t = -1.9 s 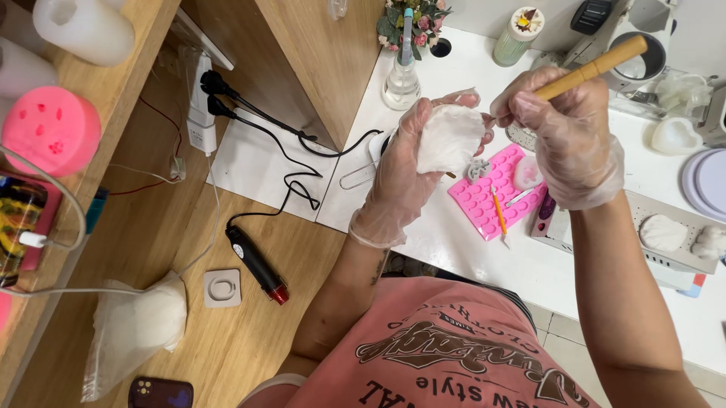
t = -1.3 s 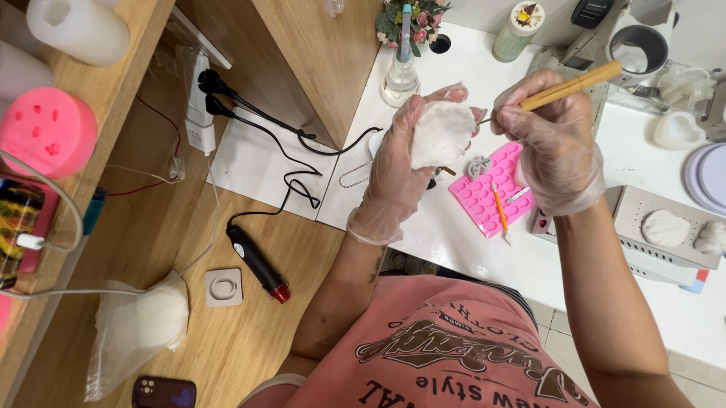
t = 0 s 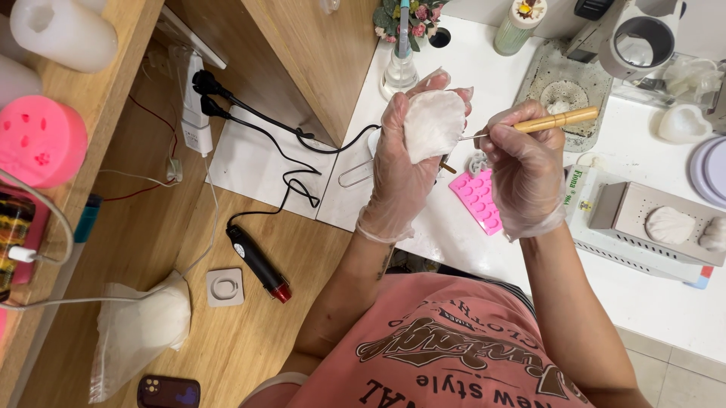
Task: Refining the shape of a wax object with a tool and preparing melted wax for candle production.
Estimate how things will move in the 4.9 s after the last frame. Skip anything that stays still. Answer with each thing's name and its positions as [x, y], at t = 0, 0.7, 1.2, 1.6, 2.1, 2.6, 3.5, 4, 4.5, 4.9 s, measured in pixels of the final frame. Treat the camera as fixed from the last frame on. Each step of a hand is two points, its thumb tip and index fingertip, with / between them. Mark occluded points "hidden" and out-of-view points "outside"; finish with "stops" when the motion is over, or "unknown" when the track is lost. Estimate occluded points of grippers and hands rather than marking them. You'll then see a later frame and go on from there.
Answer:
wooden-handled needle tool: [538, 124] [517, 147] [515, 147] [520, 146] [510, 149] [515, 139] [495, 158] stops
thin white wax petal: [434, 125] [422, 117] [420, 116] [422, 116] [420, 117] [426, 118] [415, 108] stops
white silicone petal mold: [434, 125] [422, 117] [420, 116] [422, 116] [420, 117] [426, 118] [415, 108] stops
left hand: [394, 94]/[443, 79] [375, 101]/[424, 71] [376, 104]/[415, 76] [375, 105]/[417, 77] [373, 102]/[414, 71] [379, 100]/[425, 75] [368, 95]/[411, 67] [367, 94]/[410, 63] stops
right hand: [498, 130]/[510, 127] [480, 139]/[492, 139] [479, 137]/[490, 138] [484, 134]/[495, 135] [476, 139]/[485, 137] [478, 127]/[489, 126] [465, 151]/[472, 155] stops

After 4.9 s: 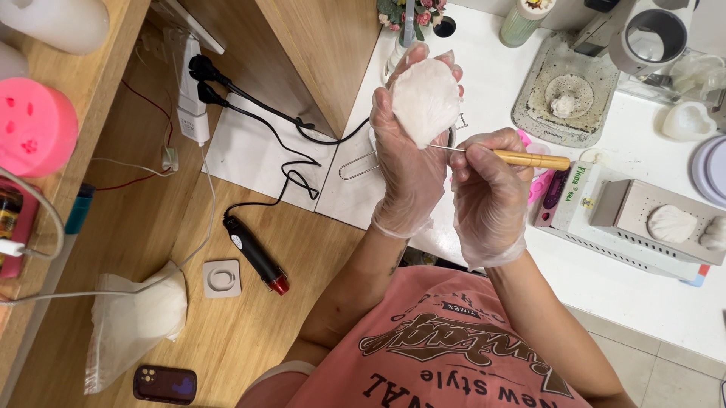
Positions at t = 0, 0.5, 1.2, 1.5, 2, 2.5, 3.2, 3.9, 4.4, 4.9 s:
wooden-handled needle tool: [509, 156] [511, 168] [490, 144] [506, 118] [505, 198] [503, 193] [525, 189] [539, 178] [544, 190] [541, 183]
thin white wax petal: [425, 102] [420, 104] [425, 115] [419, 115] [416, 107] [417, 106] [428, 90] [435, 87] stops
white silicone petal mold: [425, 102] [420, 104] [425, 115] [419, 115] [416, 107] [417, 106] [428, 90] [435, 87] stops
left hand: [377, 85]/[422, 51] [379, 97]/[412, 58] [383, 113]/[417, 45] [367, 98]/[415, 65] [375, 86]/[410, 55] [380, 84]/[414, 54] [387, 69]/[421, 43] [390, 66]/[430, 38] stops
right hand: [478, 148]/[486, 150] [481, 140]/[474, 130] [431, 158]/[474, 109] [456, 123]/[480, 90] [473, 176]/[482, 177] [473, 167]/[483, 167] [495, 162]/[505, 164] [511, 151]/[520, 152] [518, 162]/[524, 160] [518, 155]/[524, 156]

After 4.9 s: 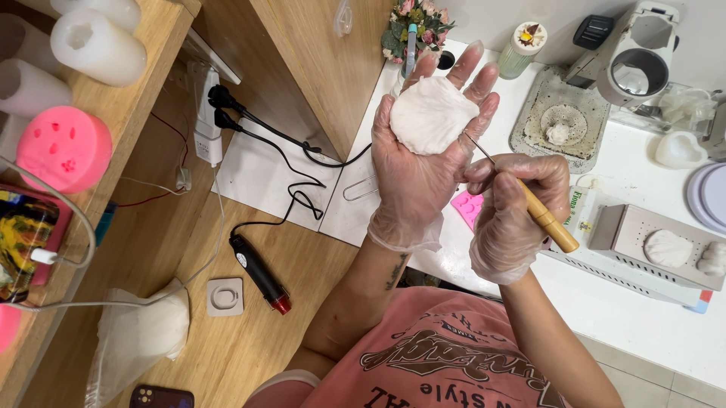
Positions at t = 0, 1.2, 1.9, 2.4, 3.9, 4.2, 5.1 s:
wooden-handled needle tool: [532, 202] [523, 198] [526, 195] [524, 197] [498, 206] [492, 205] [463, 218]
left hand: [393, 95]/[429, 73] [389, 99]/[427, 83] [393, 95]/[444, 85] [394, 97]/[442, 85] [389, 94]/[437, 84] [387, 96]/[434, 84] [381, 93]/[431, 75]
right hand: [510, 175]/[515, 177] [499, 174]/[500, 176] [497, 172]/[497, 177] [496, 179]/[496, 182] [464, 182]/[474, 185] [457, 184]/[467, 186] [433, 182]/[446, 182]

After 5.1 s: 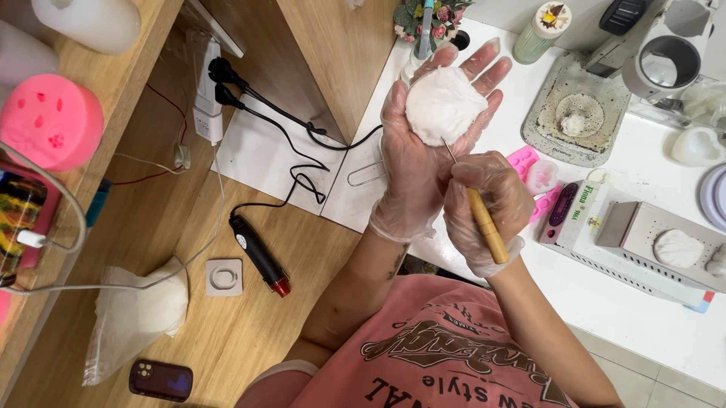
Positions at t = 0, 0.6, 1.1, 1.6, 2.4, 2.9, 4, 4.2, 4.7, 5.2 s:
wooden-handled needle tool: [479, 213] [471, 213] [476, 206] [484, 202] [504, 184] [520, 175] [484, 142] [480, 138] [483, 140] [501, 136]
thin white wax petal: [444, 105] [438, 107] [438, 107] [437, 107] [441, 111] [441, 117] [461, 129] [458, 121] [463, 133] [472, 129]
white silicone petal mold: [444, 105] [437, 107] [437, 107] [438, 106] [441, 109] [441, 115] hidden hidden hidden [369, 173]
left hand: [398, 75]/[453, 57] [389, 82]/[442, 75] [388, 82]/[442, 70] [392, 83]/[444, 63] [402, 84]/[454, 70] [406, 92]/[454, 75] [477, 124]/[466, 89] [472, 118]/[464, 84] [458, 108]/[459, 80] [338, 155]/[376, 150]
right hand: [449, 174]/[463, 175] [453, 165]/[461, 169] [459, 162]/[468, 162] [468, 156]/[477, 156] [475, 153]/[485, 153] [487, 150]/[497, 147] [487, 114]/[444, 109] [492, 110]/[450, 108] [488, 118]/[465, 120] [511, 110]/[462, 106]

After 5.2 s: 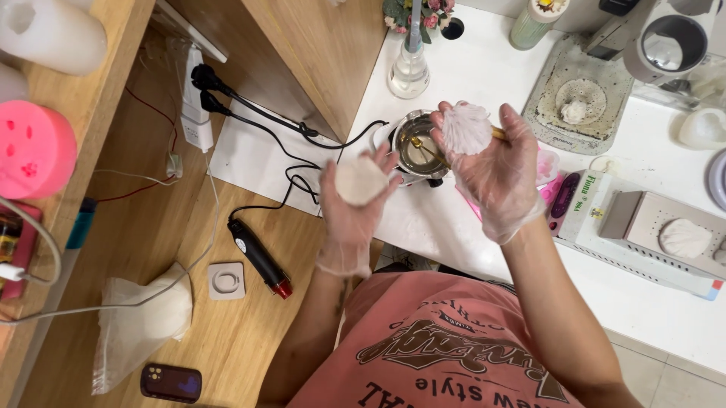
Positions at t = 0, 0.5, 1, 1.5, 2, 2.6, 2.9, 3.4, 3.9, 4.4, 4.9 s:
wooden-handled needle tool: [497, 134] [504, 134] [496, 131] [462, 145] [482, 117] [491, 112] [483, 124] [471, 129] [455, 132] [469, 138] [569, 171]
thin white wax petal: [466, 128] [469, 135] [460, 133] [413, 142] [424, 155] [437, 125] [433, 134] [432, 153] [401, 146] [408, 146] [538, 155]
white silicone petal mold: [360, 180] [389, 227] [387, 216] stops
left hand: [330, 159]/[369, 152] [383, 213]/[387, 208] [406, 222]/[388, 207] [395, 118]/[436, 94] [417, 104]/[475, 124] [410, 113]/[442, 114] [434, 127]/[436, 121] [435, 144]/[436, 138] [403, 139]/[407, 135] [407, 143]/[411, 135] [505, 148]/[508, 140]
right hand: [507, 106]/[455, 103] [513, 109]/[464, 108] [503, 103]/[455, 105] [435, 132]/[427, 107] [444, 122]/[435, 113] [453, 111]/[457, 112] [448, 126]/[449, 112] [437, 131]/[435, 129] [447, 134]/[431, 130] [435, 133]/[431, 138] [530, 159]/[528, 161]

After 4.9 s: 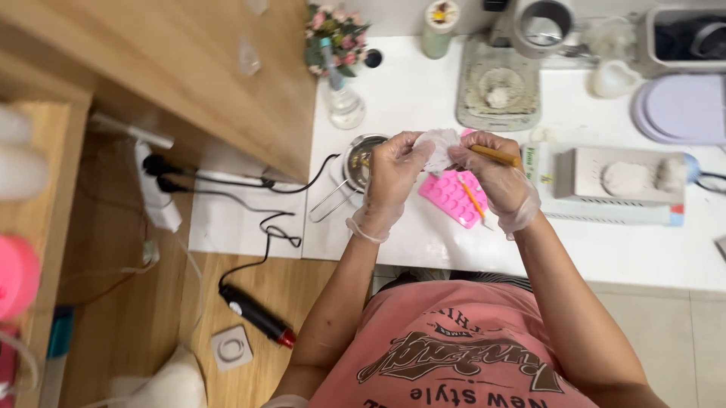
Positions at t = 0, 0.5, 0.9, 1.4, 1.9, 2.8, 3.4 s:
wooden-handled needle tool: [493, 154] [720, 228] [686, 224] [595, 217] [609, 222] outside [461, 223]
thin white wax petal: [438, 150] [597, 176] [617, 188] [610, 193] [620, 188] [653, 189] [653, 189]
white veined petal mold: [625, 178] [625, 178] [625, 178] [602, 206] [623, 204] [671, 202] [671, 202]
left hand: [430, 146]/[433, 138] [564, 173]/[567, 166] [567, 192]/[577, 181] [558, 192]/[561, 188] [568, 186]/[575, 173] [386, 131]/[383, 127] [342, 184]/[341, 179]
right hand: [456, 150]/[456, 152] [695, 195]/[668, 198] [670, 197]/[659, 205] [596, 222]/[601, 199] [597, 232]/[612, 198] outside [468, 220]/[476, 210]

